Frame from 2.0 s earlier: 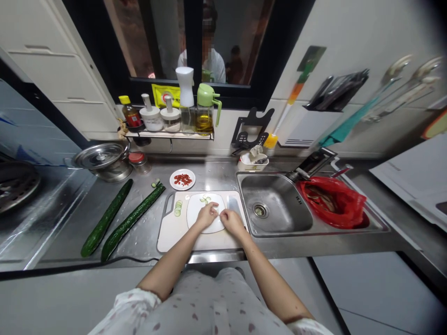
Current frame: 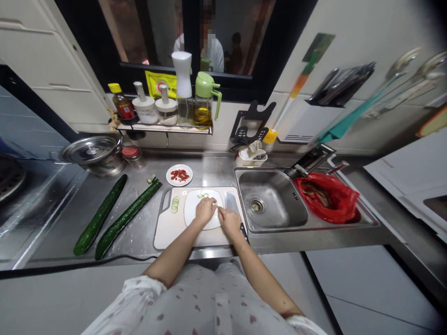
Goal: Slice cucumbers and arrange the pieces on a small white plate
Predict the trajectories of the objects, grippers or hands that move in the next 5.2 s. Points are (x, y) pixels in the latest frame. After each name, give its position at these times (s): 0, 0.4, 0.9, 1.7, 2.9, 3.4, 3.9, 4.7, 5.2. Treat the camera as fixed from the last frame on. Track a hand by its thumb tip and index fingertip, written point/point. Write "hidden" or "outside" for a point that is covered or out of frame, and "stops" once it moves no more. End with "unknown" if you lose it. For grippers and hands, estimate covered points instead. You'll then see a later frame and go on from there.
thin cucumber slice: (175, 209) (175, 209) (175, 209) (175, 209) hidden (172, 209) (183, 206) (200, 206) (204, 206)
left hand: (215, 205)/(216, 203) (216, 205)/(216, 202) (216, 204)/(216, 202) (215, 204)/(216, 202) (182, 212)/(182, 210) (175, 210)/(170, 209) (183, 205)/(180, 204) (197, 201)/(200, 205) (205, 210)/(204, 199)
right hand: (219, 211)/(219, 209) (220, 211)/(219, 208) (220, 212)/(218, 209) (220, 212)/(218, 210) (221, 217)/(219, 213) (221, 217)/(219, 213) (216, 212)/(214, 209) (205, 205)/(205, 207) (208, 207)/(208, 209)

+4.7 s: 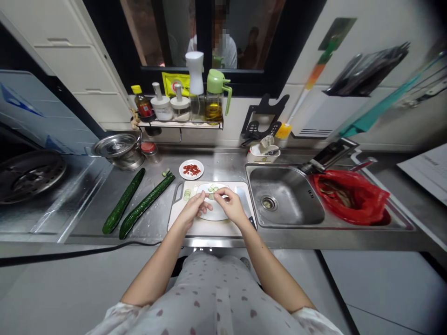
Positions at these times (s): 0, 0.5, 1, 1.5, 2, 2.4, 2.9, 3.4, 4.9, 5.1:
thin cucumber slice: (210, 195) (214, 196) (217, 199) (220, 197) (225, 196) stops
left hand: (207, 190)/(211, 195) (215, 198)/(214, 190) (216, 200)/(214, 191) (218, 199)/(217, 192) (222, 198)/(222, 194) (223, 199)/(224, 196) stops
right hand: (215, 194)/(215, 196) (218, 196)/(218, 198) (220, 199)/(221, 201) (221, 196)/(226, 199) (225, 194)/(232, 196) (229, 195)/(233, 197) (231, 197)/(233, 197) (231, 197)/(233, 197) (230, 202)/(228, 199) (232, 199)/(231, 196)

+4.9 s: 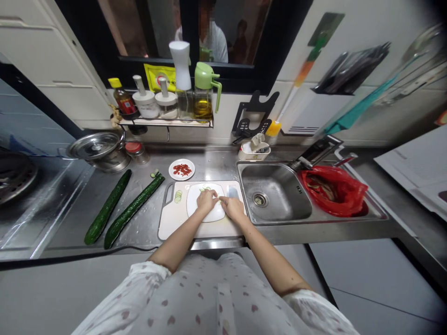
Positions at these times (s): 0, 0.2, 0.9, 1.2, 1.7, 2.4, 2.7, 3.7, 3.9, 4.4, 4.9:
thin cucumber slice: (177, 199) (177, 199) (177, 199) (177, 199) (177, 199) (177, 199) (177, 199) (185, 198) (187, 198) (201, 200) (202, 199)
left hand: (218, 198)/(216, 197) (218, 198)/(216, 197) (218, 198)/(215, 197) (218, 198)/(216, 197) (218, 198)/(216, 197) (203, 189)/(203, 189) (174, 198)/(174, 197) unknown
right hand: (223, 202)/(220, 199) (225, 199)/(223, 195) (226, 197)/(226, 198) (226, 196)/(226, 197) (223, 199)/(226, 197) (229, 196)/(230, 195) (231, 200)/(230, 201) (231, 206)/(229, 207) (223, 203)/(222, 206) (202, 201)/(202, 202) (204, 200)/(202, 199)

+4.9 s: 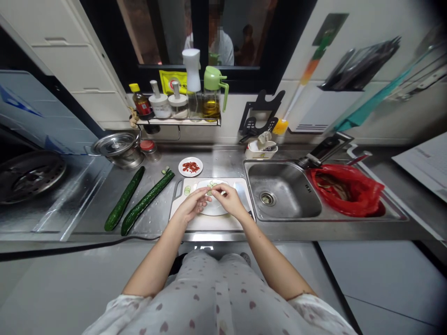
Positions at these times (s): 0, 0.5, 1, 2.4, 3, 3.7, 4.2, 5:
thin cucumber slice: (210, 191) (211, 192) (210, 190) (213, 206) stops
left hand: (209, 189)/(211, 189) (211, 191)/(209, 184) (211, 190)/(207, 180) (212, 206)/(213, 200) (209, 206)/(213, 202) (210, 205)/(212, 203) (210, 205)/(212, 203) (187, 192)/(183, 191)
right hand: (212, 191)/(211, 191) (212, 192)/(210, 195) (213, 192)/(212, 195) (216, 209)/(215, 211) (215, 209)/(214, 210) (216, 210)/(214, 209) (215, 210)/(214, 211) (218, 206)/(217, 206)

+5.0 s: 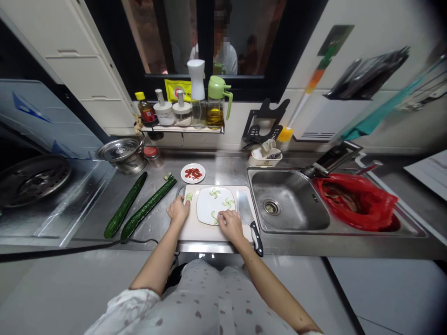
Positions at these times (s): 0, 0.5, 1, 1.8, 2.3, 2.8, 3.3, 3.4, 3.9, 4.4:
thin cucumber slice: (189, 198) (188, 199) (196, 196) (209, 201) (211, 202) (210, 200) (212, 202) (213, 205) (213, 212) (213, 214)
left hand: (189, 200)/(184, 199) (188, 200)/(186, 199) (193, 198)/(192, 196) (208, 200)/(205, 197) (210, 202)/(210, 196) (211, 202)/(209, 192) (212, 205)/(209, 200) (211, 206)/(208, 203) (210, 215)/(210, 214) (209, 216)/(210, 216)
right hand: (220, 215)/(219, 215) (223, 216)/(221, 216) (224, 212)/(221, 212) (212, 200)/(211, 203) (213, 201)/(212, 204) (211, 202)/(213, 204) (213, 204)/(214, 205) (214, 204)/(215, 206) (217, 210)/(216, 211) (216, 213)/(215, 214)

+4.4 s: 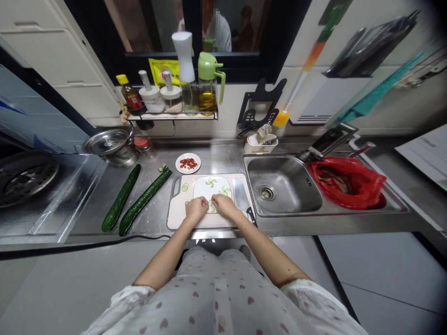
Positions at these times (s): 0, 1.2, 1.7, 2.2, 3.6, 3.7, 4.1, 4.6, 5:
thin cucumber slice: (184, 188) (184, 188) (184, 188) (184, 188) (184, 188) (184, 188) (184, 188) (190, 188) (205, 190)
left hand: (206, 205)/(207, 205) (212, 203)/(207, 205) (209, 204)/(206, 204) (210, 203)/(206, 204) (196, 196)/(195, 197) (190, 195)/(189, 196) (185, 189)/(181, 188) (189, 188)/(188, 186) (204, 190)/(201, 184)
right hand: (213, 201)/(213, 202) (214, 203)/(213, 203) (215, 202)/(216, 201) (216, 202)/(217, 202) (220, 203)/(219, 202) (223, 202)/(220, 201) (225, 202)/(222, 201) (225, 201)/(222, 201) (212, 190)/(210, 189)

